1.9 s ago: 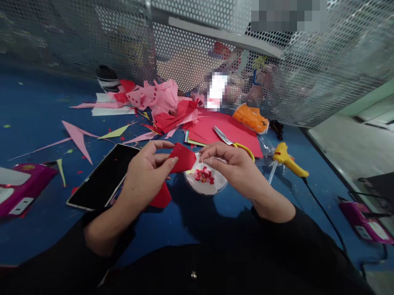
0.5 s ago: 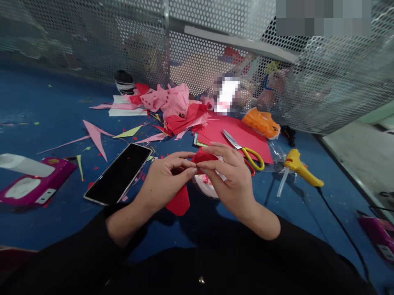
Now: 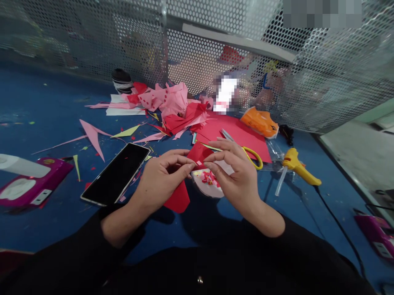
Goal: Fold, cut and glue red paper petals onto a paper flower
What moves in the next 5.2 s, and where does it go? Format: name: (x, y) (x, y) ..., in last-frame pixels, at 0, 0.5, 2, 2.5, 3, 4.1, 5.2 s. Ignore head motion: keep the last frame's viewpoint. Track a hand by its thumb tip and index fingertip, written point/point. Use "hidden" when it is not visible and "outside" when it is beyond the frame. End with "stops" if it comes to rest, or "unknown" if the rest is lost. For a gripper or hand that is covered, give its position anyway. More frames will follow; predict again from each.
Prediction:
red paper cutout: (196, 156) (191, 154) (188, 151) (190, 150) (206, 150) (207, 153) (203, 161)
left hand: (194, 164)/(198, 167) (190, 160)/(192, 159) (185, 157)/(188, 155) (188, 158)/(189, 155) (207, 160)/(208, 163) (209, 163)/(208, 168) (207, 155)/(201, 150)
right hand: (209, 160)/(206, 162) (217, 155)/(214, 157) (201, 171)/(202, 175) (213, 166)/(208, 169) (214, 158)/(210, 162) (210, 161)/(211, 164) (213, 158)/(215, 165)

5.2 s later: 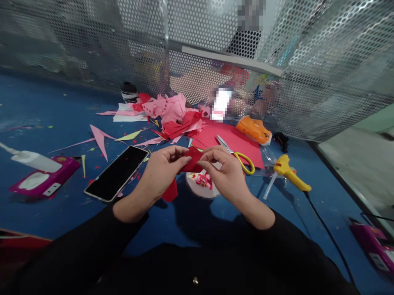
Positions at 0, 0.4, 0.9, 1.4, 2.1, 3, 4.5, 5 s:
red paper cutout: (191, 162) (195, 165) (196, 167) (196, 168) (192, 164) (185, 170) (189, 163) (190, 163)
yellow hot glue gun: (288, 171) (288, 171) (288, 171) (288, 171) (288, 171) (288, 171) (285, 167) (298, 155)
left hand: (195, 157)/(191, 153) (196, 159)/(196, 155) (196, 161)/(195, 159) (198, 161)/(196, 160) (195, 156)/(192, 156) (191, 151)/(188, 163) (196, 164)/(190, 168) (194, 168)/(191, 171)
right hand: (201, 160)/(202, 166) (201, 156)/(202, 161) (202, 156)/(203, 162) (201, 157)/(203, 163) (205, 153)/(208, 148) (195, 164)/(198, 155) (290, 177)/(287, 176) (285, 163)/(290, 160)

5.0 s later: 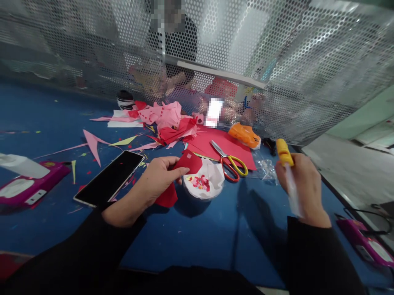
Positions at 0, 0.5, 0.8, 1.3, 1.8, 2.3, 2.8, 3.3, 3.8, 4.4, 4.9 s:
yellow hot glue gun: (285, 155) (225, 196) (224, 197) (224, 198) (225, 197) (226, 197) (226, 196) (226, 196) (230, 193) (280, 157) (273, 162)
small pink paper square: (189, 156) (193, 158) (193, 158) (195, 159) (195, 160) (195, 160) (195, 160) (195, 160) (196, 160) (191, 155) (193, 157)
right hand: (275, 163)/(279, 161) (217, 201)/(216, 197) (216, 199)/(216, 197) (216, 198)/(218, 199) (215, 197)/(222, 202) (216, 197)/(224, 205) (216, 196)/(225, 204) (216, 197)/(225, 204) (220, 196)/(227, 201) (273, 163)/(277, 159) (276, 170)/(275, 168)

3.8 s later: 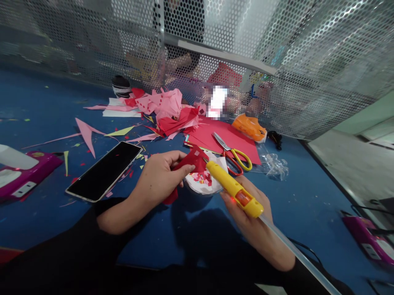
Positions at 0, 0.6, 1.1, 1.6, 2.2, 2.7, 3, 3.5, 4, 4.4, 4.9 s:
red paper cutout: (193, 161) (189, 156) (190, 158) (189, 157) (183, 154) (175, 155) (177, 157) (177, 157) (178, 156) (177, 154) (193, 151)
yellow hot glue gun: (235, 189) (287, 151) (278, 157) (278, 157) (279, 159) (282, 162) stops
small pink paper square: (197, 152) (192, 147) (193, 149) (191, 146) (186, 143) (179, 145) (180, 146) (180, 146) (181, 146) (179, 144) (196, 143)
small pink paper square: hidden hidden hidden hidden hidden hidden hidden hidden hidden (202, 160) (208, 155)
left hand: (195, 165)/(194, 168) (194, 161)/(190, 162) (196, 162)/(192, 162) (195, 161)/(190, 161) (192, 159)/(186, 159) (182, 160)/(179, 158) (182, 160)/(180, 159) (182, 161)/(180, 159) (183, 160)/(181, 159) (184, 158)/(182, 157) (202, 157)/(197, 155)
right hand: (223, 192)/(230, 198) (279, 157)/(283, 153) (282, 164)/(280, 163) (281, 166)/(281, 163) (287, 165)/(289, 158) (205, 170)/(200, 175) (200, 171)/(201, 176) (198, 173)/(202, 179) (202, 171)/(201, 176) (203, 160)/(201, 162) (208, 155)/(207, 157)

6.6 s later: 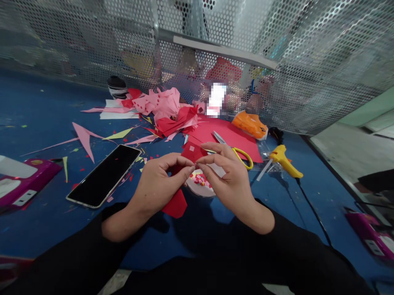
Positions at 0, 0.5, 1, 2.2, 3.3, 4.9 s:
red paper cutout: (190, 156) (192, 157) (191, 162) (190, 165) (186, 168) (185, 161)
small pink paper square: (191, 148) (194, 150) (195, 152) (194, 158) (187, 161) (188, 148)
small pink paper square: (196, 166) (198, 167) (203, 162) (197, 166) (195, 167) (191, 156)
left hand: (197, 166)/(196, 170) (198, 167)/(197, 171) (194, 166)/(184, 159) (197, 168)/(195, 174) (196, 165)/(195, 170) (194, 164)/(190, 173)
right hand: (203, 163)/(197, 165) (203, 163)/(203, 168) (205, 160)/(207, 165) (202, 163)/(202, 167) (200, 166)/(200, 156) (274, 152)/(288, 155)

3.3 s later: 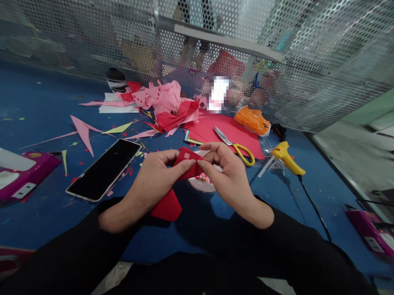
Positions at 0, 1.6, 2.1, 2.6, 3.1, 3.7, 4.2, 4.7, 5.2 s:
red paper cutout: (186, 163) (186, 155) (186, 154) (184, 153) (178, 147) (181, 149) stops
yellow hot glue gun: (286, 157) (283, 155) (282, 152) (267, 125) (228, 182) stops
small pink paper square: (187, 156) (189, 142) (189, 142) (188, 141) (180, 133) (183, 136) stops
small pink paper square: (196, 162) (192, 151) (193, 151) (191, 149) (184, 142) (187, 144) stops
left hand: (197, 159)/(195, 165) (195, 159)/(191, 168) (195, 161)/(191, 169) (192, 159)/(191, 167) (188, 152)/(187, 160) (190, 153)/(189, 161) stops
right hand: (201, 161)/(201, 151) (276, 148)/(290, 152) (277, 159)/(288, 159) (260, 138)/(261, 137) (215, 183)/(217, 177) (214, 185)/(217, 185) (214, 186)/(219, 186) stops

